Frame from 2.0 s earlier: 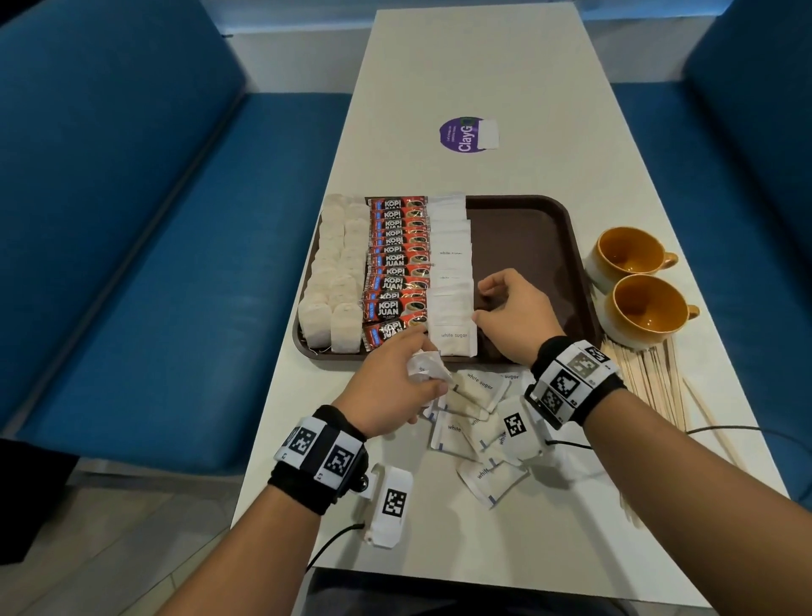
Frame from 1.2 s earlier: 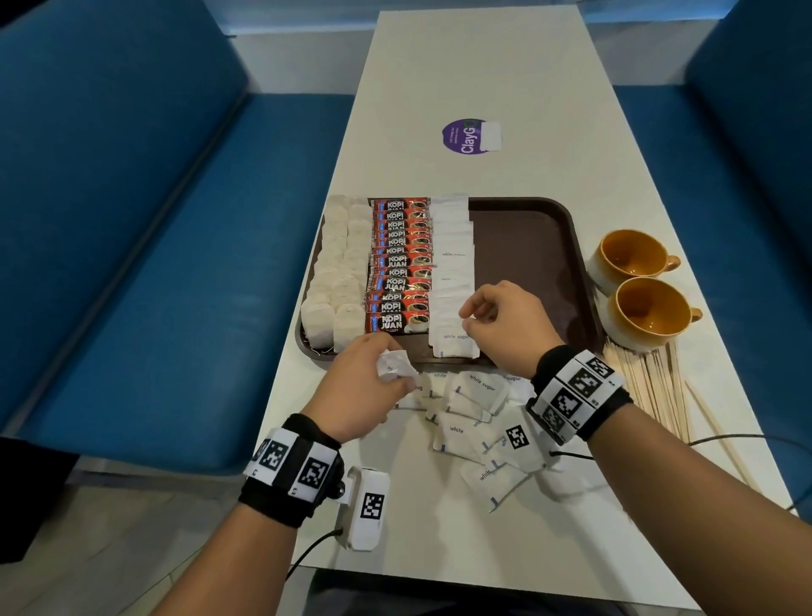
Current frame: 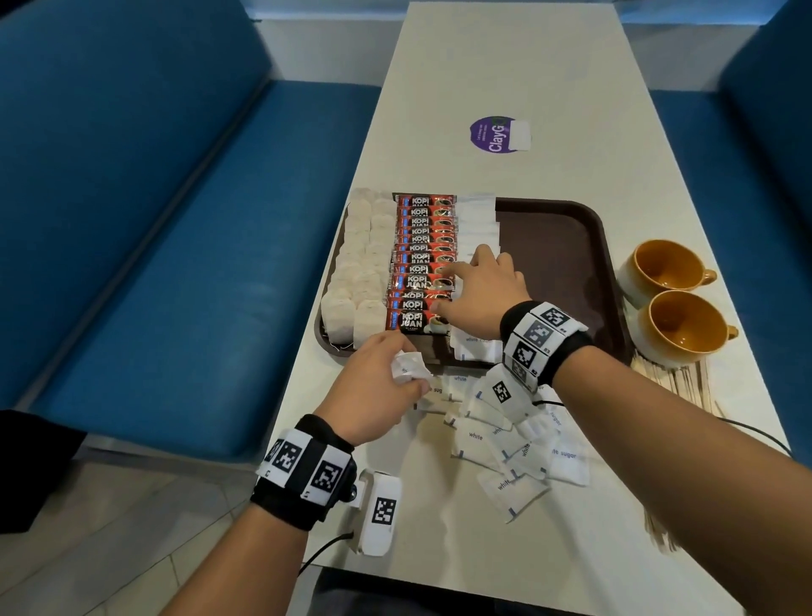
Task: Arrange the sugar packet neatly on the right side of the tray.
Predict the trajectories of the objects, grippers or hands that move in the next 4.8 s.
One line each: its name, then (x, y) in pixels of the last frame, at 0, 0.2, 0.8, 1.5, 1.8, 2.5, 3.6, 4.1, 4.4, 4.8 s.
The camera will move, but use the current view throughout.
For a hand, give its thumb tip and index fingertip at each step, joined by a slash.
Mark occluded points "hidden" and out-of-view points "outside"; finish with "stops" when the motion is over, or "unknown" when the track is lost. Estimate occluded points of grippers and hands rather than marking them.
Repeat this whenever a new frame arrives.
bunch of white sugar packets: (409, 367) (409, 368) (415, 371) (435, 385) (434, 373) (427, 333) (418, 334) (418, 334) (422, 333) (423, 378)
white sugar packet: hidden hidden hidden (454, 365) (472, 353) (484, 339) (512, 211) (513, 212) (513, 209) (513, 205)
left hand: (426, 377)/(418, 360) (425, 379)/(417, 361) (426, 330)/(435, 334) (467, 381)/(463, 358) (464, 352)/(464, 346) (465, 316)/(459, 311) (433, 329)/(434, 318) (428, 350)/(434, 313) (428, 346)/(436, 310) (459, 382)/(457, 351)
right hand: (430, 299)/(441, 267) (431, 300)/(443, 268) (430, 361)/(445, 338) (494, 364)/(505, 355) (503, 378)/(498, 343) (509, 357)/(504, 318) (521, 213)/(522, 198) (526, 199)/(531, 186) (506, 202)/(504, 198) (487, 347)/(497, 327)

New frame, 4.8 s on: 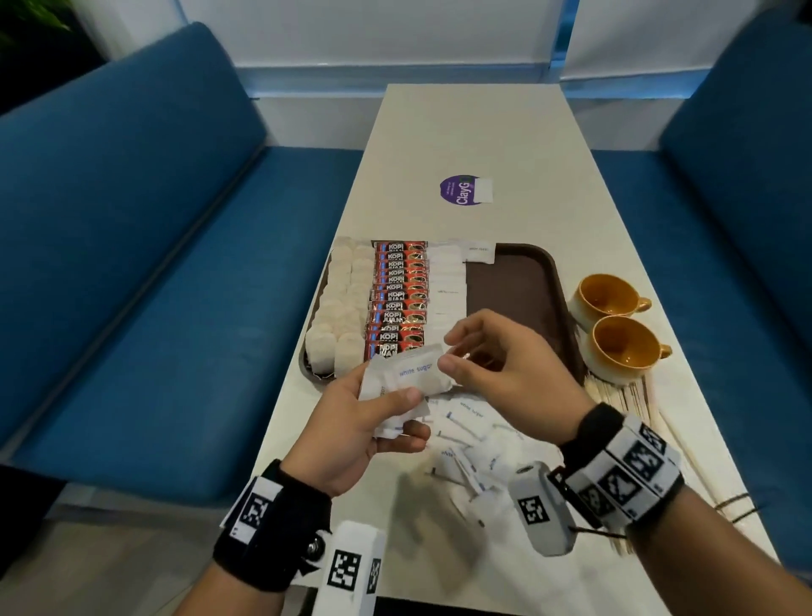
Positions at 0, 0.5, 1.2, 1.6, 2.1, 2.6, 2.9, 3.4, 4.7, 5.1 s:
bunch of white sugar packets: (391, 392) (393, 419) (394, 411) (389, 384) (397, 378) (394, 383) (388, 379) (390, 387) (376, 401) (377, 396)
white sugar packet: (416, 371) (443, 392) (442, 382) (447, 343) (485, 256) stops
left hand: (421, 393)/(421, 369) (411, 382)/(421, 389) (420, 392)/(419, 389) (420, 377)/(412, 370) (401, 381)/(412, 363) (401, 386)/(406, 367) (388, 396)/(405, 367) (410, 398)/(413, 363) (420, 418)/(411, 389) (414, 397)/(409, 376)
right hand: (442, 361)/(451, 345) (462, 399)/(463, 382) (460, 414)/(453, 366) (465, 360)/(462, 324) (495, 264)/(492, 245) (486, 266)/(490, 255) (491, 252)/(493, 244) (427, 333)/(431, 324) (460, 412)/(459, 375) (461, 411)/(458, 371)

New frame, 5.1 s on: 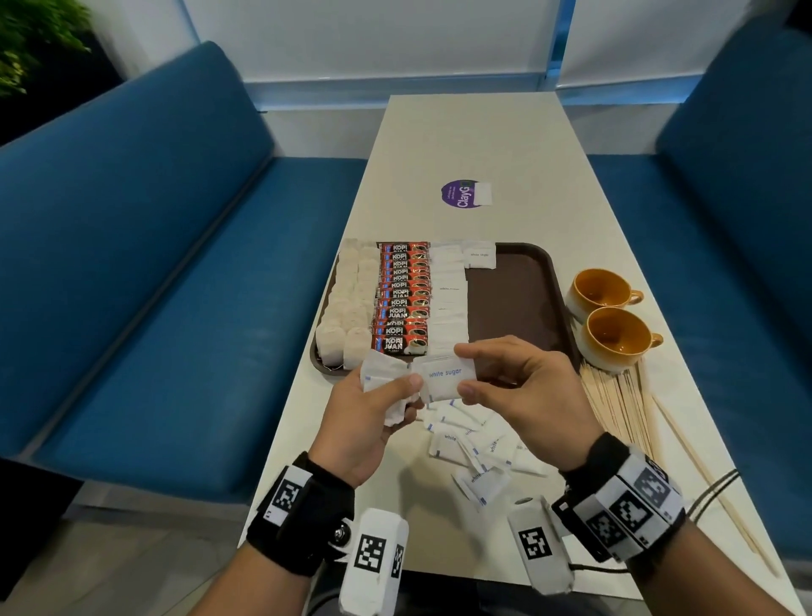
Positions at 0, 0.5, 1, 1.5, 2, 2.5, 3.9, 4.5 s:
bunch of white sugar packets: (384, 380) (370, 353) (386, 374) (393, 375) (397, 367) (383, 387) (380, 395) (390, 384)
white sugar packet: (443, 376) (459, 355) (486, 260) (482, 268) (481, 265) stops
white sugar packet: hidden hidden hidden hidden hidden (414, 381) (436, 394) (444, 381)
left hand: (419, 379)/(414, 362) (399, 341)/(389, 334) (392, 393)/(397, 353) (403, 385)/(405, 358) (405, 366)/(412, 358) (415, 375)/(421, 362) (414, 378)/(408, 374) (434, 404)/(421, 368)
right hand: (462, 390)/(458, 353) (469, 361)/(466, 334) (495, 264)/(491, 248) (485, 269)/(485, 260) (460, 253)/(459, 252) (429, 409)/(443, 380) (458, 399)/(446, 367) (458, 395)/(457, 362)

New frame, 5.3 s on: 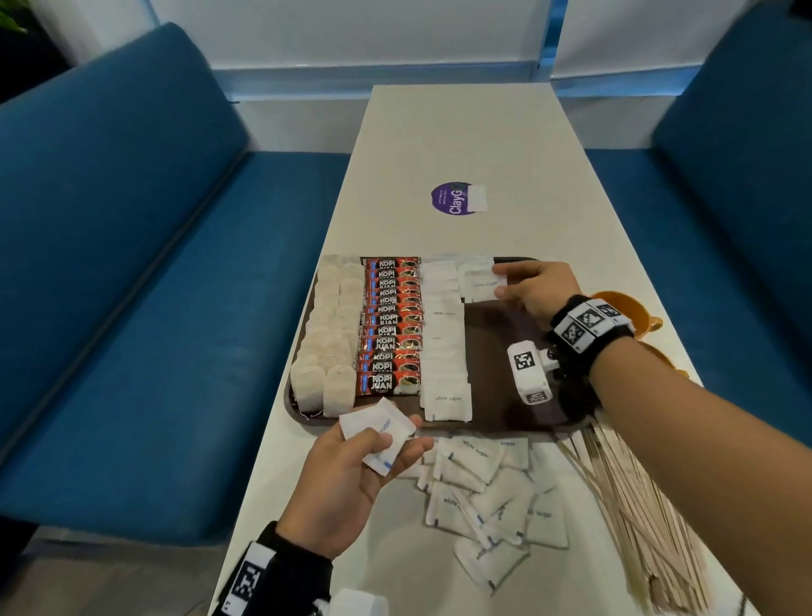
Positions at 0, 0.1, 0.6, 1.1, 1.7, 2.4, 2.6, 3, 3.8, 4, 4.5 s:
bunch of white sugar packets: (378, 433) (375, 431) (376, 432) (386, 435) (363, 478) (360, 456) (372, 464) (362, 438) (380, 435) stops
white sugar packet: hidden hidden hidden hidden (434, 479) (446, 476) (452, 459) (457, 422) (480, 304) (479, 304) hidden
left hand: (386, 438)/(400, 411) (383, 434)/(398, 411) (377, 445)/(393, 410) (392, 452)/(401, 414) (412, 477)/(414, 456) (405, 444)/(399, 435) (430, 488)/(411, 449) (405, 458)/(395, 422) (383, 449)/(401, 419) (382, 453)/(400, 420) (386, 459)/(405, 430)
right hand: (494, 296)/(494, 273) (492, 296)/(489, 274) (485, 297)/(485, 282) (458, 340)/(454, 332) (447, 504)/(448, 473) (465, 502)/(464, 452) (474, 482)/(472, 436) (477, 440)/(475, 399) (490, 311)/(486, 298) (487, 311)/(487, 301) (458, 329)/(454, 322)

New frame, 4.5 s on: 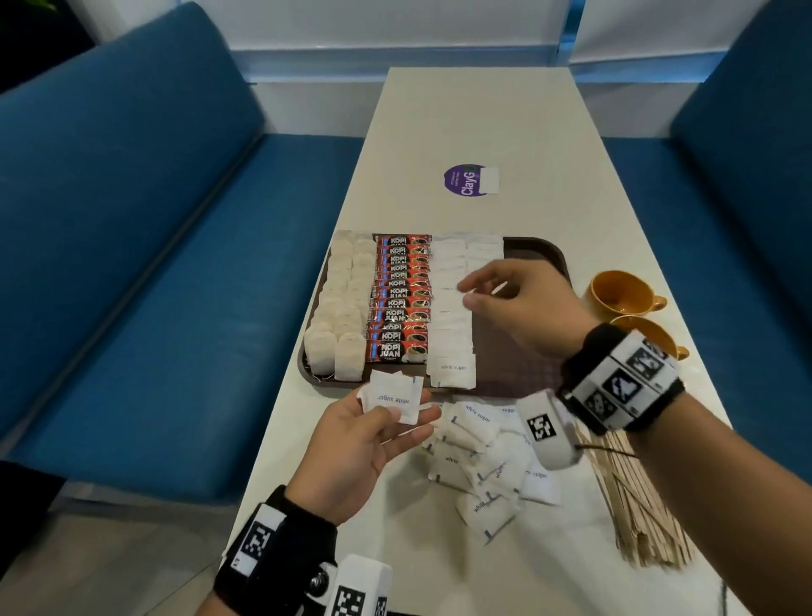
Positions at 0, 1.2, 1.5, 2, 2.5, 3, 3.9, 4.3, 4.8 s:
white sugar packet: hidden (432, 388) (429, 381) (424, 396) (453, 376) (504, 279) (488, 295) (487, 292) (486, 288)
white sugar packet: hidden (355, 404) (360, 401) (344, 394) (350, 378) (393, 396) (389, 398) (415, 385) (422, 413)
left hand: (393, 414)/(412, 389) (419, 419)/(391, 406) (428, 435)/(395, 407) (407, 400)/(388, 401) (387, 377)/(384, 373) (399, 389)/(393, 383) (394, 406)/(397, 385) (407, 399)/(388, 380) (411, 393)/(408, 380)
right hand: (465, 295)/(462, 289) (461, 417)/(464, 406) (464, 401)/(459, 382) (457, 417)/(447, 397) (476, 399)/(475, 354) (507, 288)/(511, 269) (497, 285)/(501, 285) (457, 332)/(458, 331) (451, 428)/(452, 422)

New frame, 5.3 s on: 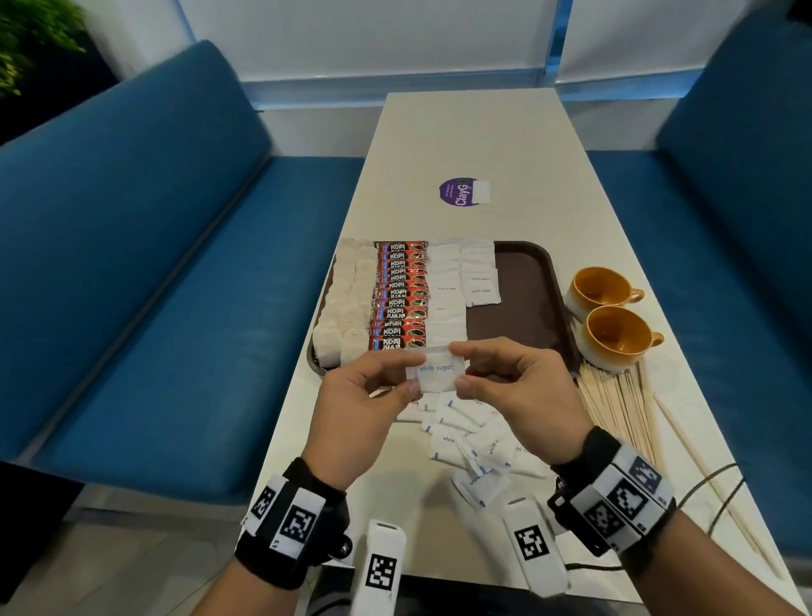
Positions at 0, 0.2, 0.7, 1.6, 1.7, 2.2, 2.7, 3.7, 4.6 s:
white sugar packet: (436, 370) (441, 372) (446, 361) (481, 300) stops
pile of white sugar packets: (476, 447) (476, 447) (476, 447) (476, 447) (476, 447) (476, 447) (476, 447) (483, 443) (454, 494)
left hand: (414, 387)/(419, 360) (419, 388)/(424, 360) (424, 381)/(424, 348) (464, 389)/(455, 356) (462, 388)/(454, 356) (465, 385)/(452, 347) (460, 382)/(445, 341) (462, 446)/(475, 406) (423, 459)/(440, 445)
right hand: (461, 385)/(455, 351) (465, 382)/(458, 350) (470, 374)/(465, 345) (493, 306)/(490, 289) (493, 307)/(490, 291) (491, 303)/(499, 279) (494, 287)/(502, 264) (493, 416)/(487, 384) (472, 452)/(467, 419)

